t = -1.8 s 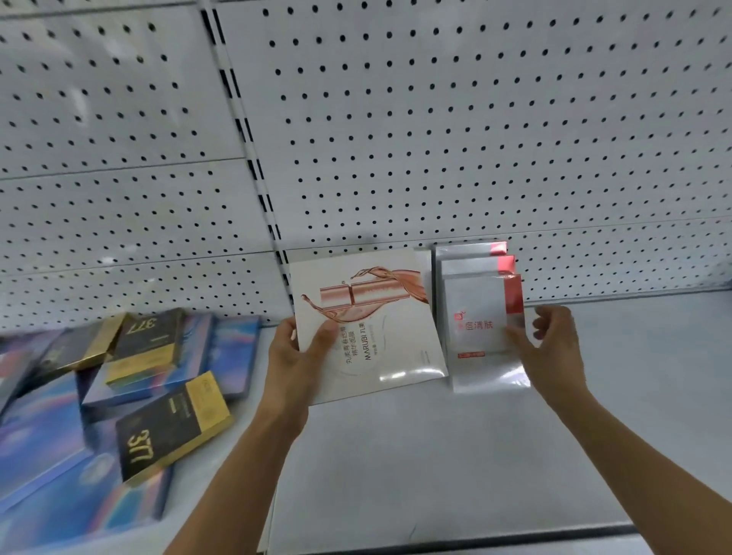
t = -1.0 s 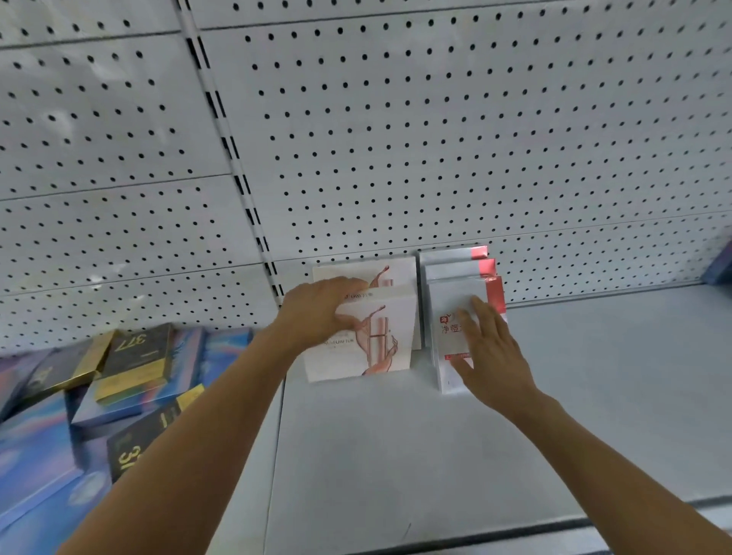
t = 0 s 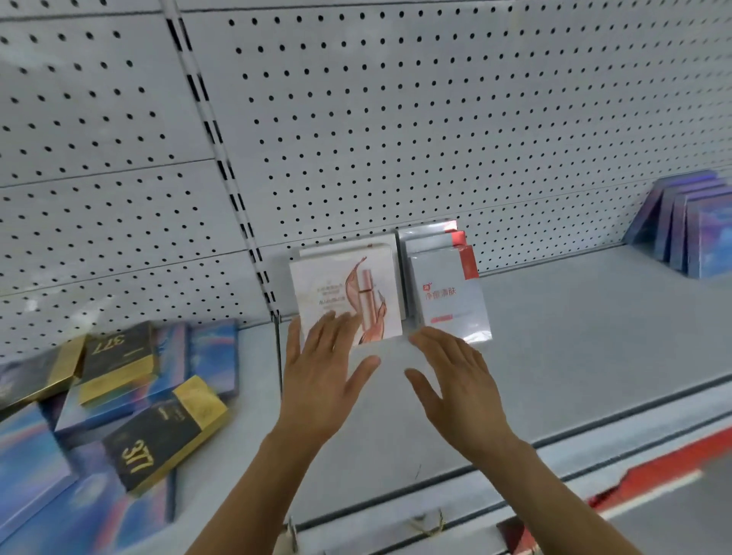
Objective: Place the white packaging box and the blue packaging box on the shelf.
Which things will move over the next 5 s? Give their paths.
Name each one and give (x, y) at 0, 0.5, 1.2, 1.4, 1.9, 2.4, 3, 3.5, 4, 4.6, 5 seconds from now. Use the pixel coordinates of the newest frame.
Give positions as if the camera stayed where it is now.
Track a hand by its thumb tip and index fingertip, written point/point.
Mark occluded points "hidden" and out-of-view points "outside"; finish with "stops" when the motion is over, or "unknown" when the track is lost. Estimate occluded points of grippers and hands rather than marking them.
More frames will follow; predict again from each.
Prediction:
white box with red corner: outside outside outside outside outside outside (207, 523) (395, 433) (446, 334) (443, 314) (447, 316)
blue holographic SYRINX box: (25, 471) (25, 471) (25, 471) (25, 471) (10, 493) (15, 498) outside (567, 507) (583, 343) (586, 315) (703, 304)
left hand: (374, 351)/(353, 320) outside/(182, 511) outside outside outside outside outside/(152, 523) (390, 462)/(368, 428) (451, 344)/(434, 328) (474, 311)/(436, 279) (708, 272)/(649, 245)
right hand: (406, 365)/(412, 342) outside/(246, 514) outside outside/(37, 469) outside/(61, 453) outside/(14, 518) outside (636, 540)/(636, 544) (628, 341)/(625, 344) (626, 308)/(628, 312) outside

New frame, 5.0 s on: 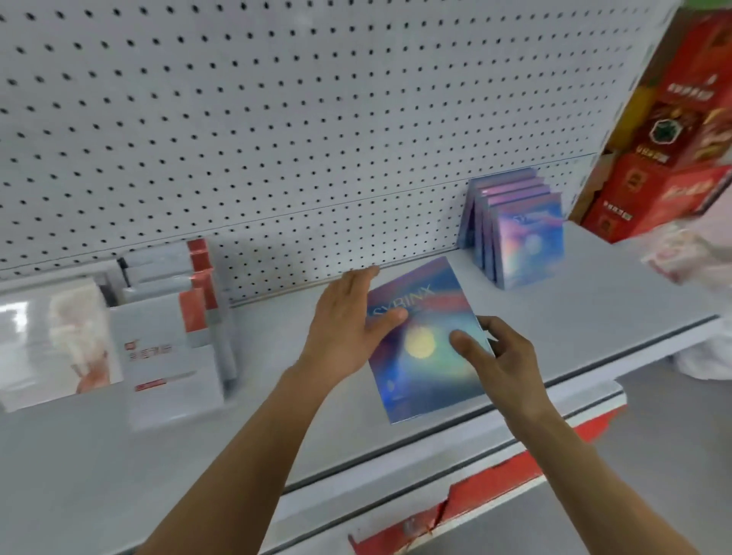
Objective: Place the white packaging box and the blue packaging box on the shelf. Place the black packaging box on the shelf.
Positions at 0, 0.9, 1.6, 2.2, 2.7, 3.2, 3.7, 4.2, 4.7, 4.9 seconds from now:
blue holographic SYRINX box: (426, 340) (448, 249) (442, 234) stops
left hand: (407, 309)/(379, 271) (446, 211)/(425, 209) (434, 231)/(430, 197) (508, 286)/(469, 275) (375, 550)/(318, 517) outside outside outside outside outside
right hand: (455, 334)/(456, 329) (525, 255)/(524, 225) (514, 266)/(523, 210) (536, 289)/(522, 265) (389, 486)/(360, 463) outside outside outside outside outside

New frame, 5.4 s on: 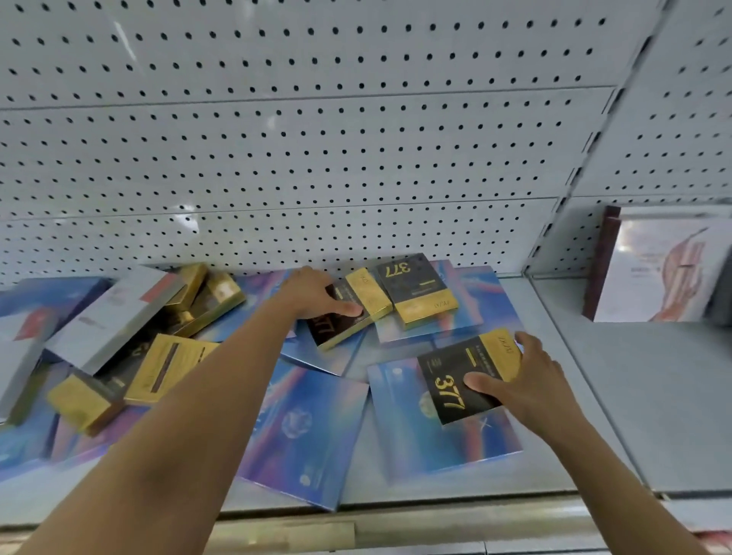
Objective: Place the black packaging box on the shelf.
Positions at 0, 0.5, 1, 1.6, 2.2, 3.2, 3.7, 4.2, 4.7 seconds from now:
black and gold 377 box: (471, 375) (521, 377) outside outside outside outside outside outside outside
black and gold 377 box: (348, 308) (394, 339) outside outside outside outside outside outside outside
left hand: (362, 312)/(330, 292) (396, 322)/(367, 311) outside outside outside outside outside outside outside
right hand: (467, 375)/(508, 338) (577, 356)/(566, 352) outside outside outside outside outside outside outside

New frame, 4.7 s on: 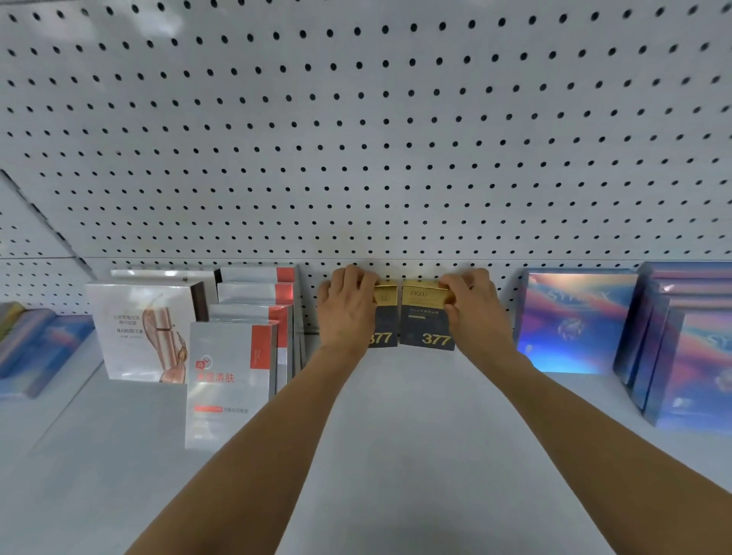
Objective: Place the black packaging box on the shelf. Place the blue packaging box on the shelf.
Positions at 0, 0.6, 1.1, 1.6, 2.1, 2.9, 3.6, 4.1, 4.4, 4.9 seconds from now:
left hand: (366, 313)/(370, 287) (370, 364)/(347, 329) (86, 537)/(86, 486) outside outside outside outside outside outside outside
right hand: (453, 308)/(444, 284) (392, 377)/(394, 343) (118, 532)/(136, 480) outside outside outside outside outside outside outside

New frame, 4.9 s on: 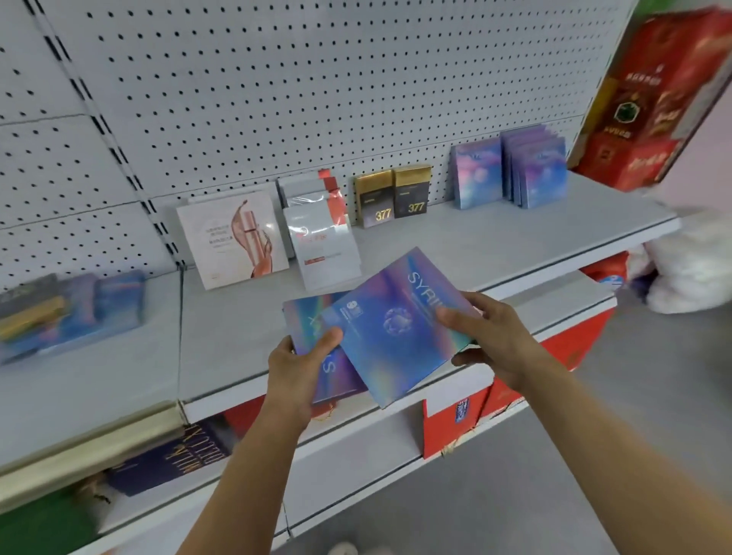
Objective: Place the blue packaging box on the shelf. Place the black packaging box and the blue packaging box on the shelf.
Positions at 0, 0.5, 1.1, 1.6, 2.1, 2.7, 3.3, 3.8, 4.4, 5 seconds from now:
blue holographic SYRINX box: (400, 325) (504, 234) (515, 182) (489, 172) (482, 152) stops
blue holographic SYRINX box: (326, 347) (424, 258) (434, 205) (448, 193) (489, 176) stops
left hand: (341, 330)/(328, 333) (425, 248)/(412, 250) (427, 194)/(415, 201) (434, 182)/(428, 193) (487, 165)/(471, 161) (491, 176)/(497, 146) (525, 187)/(503, 167) (471, 252)/(437, 257) (271, 371)/(239, 372) (20, 351)/(5, 348)
right hand: (438, 309)/(440, 302) (540, 234)/(542, 231) (533, 174)/(539, 168) (505, 156)/(506, 152) (524, 150)/(518, 128) (543, 180)/(535, 155) (544, 175)/(533, 166) (480, 244)/(461, 240) (302, 337)/(284, 324) (84, 316)/(74, 306)

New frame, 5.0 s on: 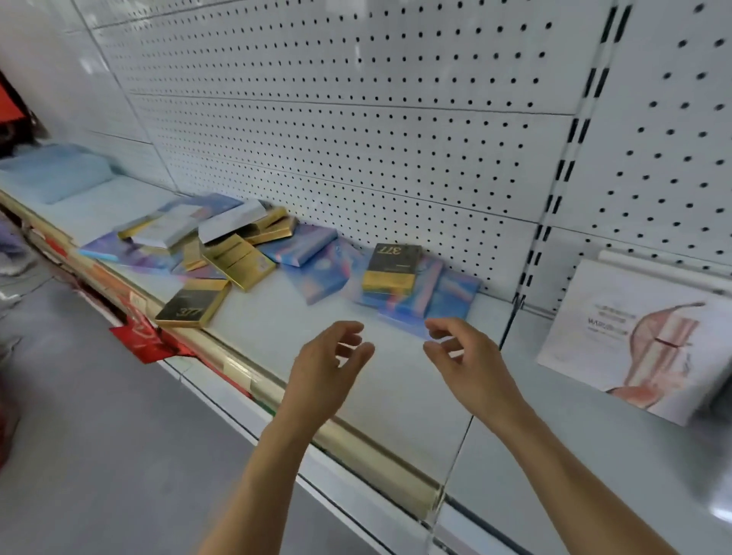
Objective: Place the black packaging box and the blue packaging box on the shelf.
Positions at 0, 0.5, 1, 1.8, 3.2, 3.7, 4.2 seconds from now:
black and gold 377 box: (391, 268) (391, 268) (376, 275) (547, 419) outside outside outside
blue holographic SYRINX box: (400, 286) (400, 286) (407, 290) (719, 542) hidden hidden hidden
left hand: (370, 343)/(364, 326) (385, 254)/(359, 251) (375, 284)/(376, 278) (510, 394)/(524, 385) outside outside outside
right hand: (426, 341)/(424, 322) (423, 292)/(432, 292) (415, 301)/(417, 303) outside unknown

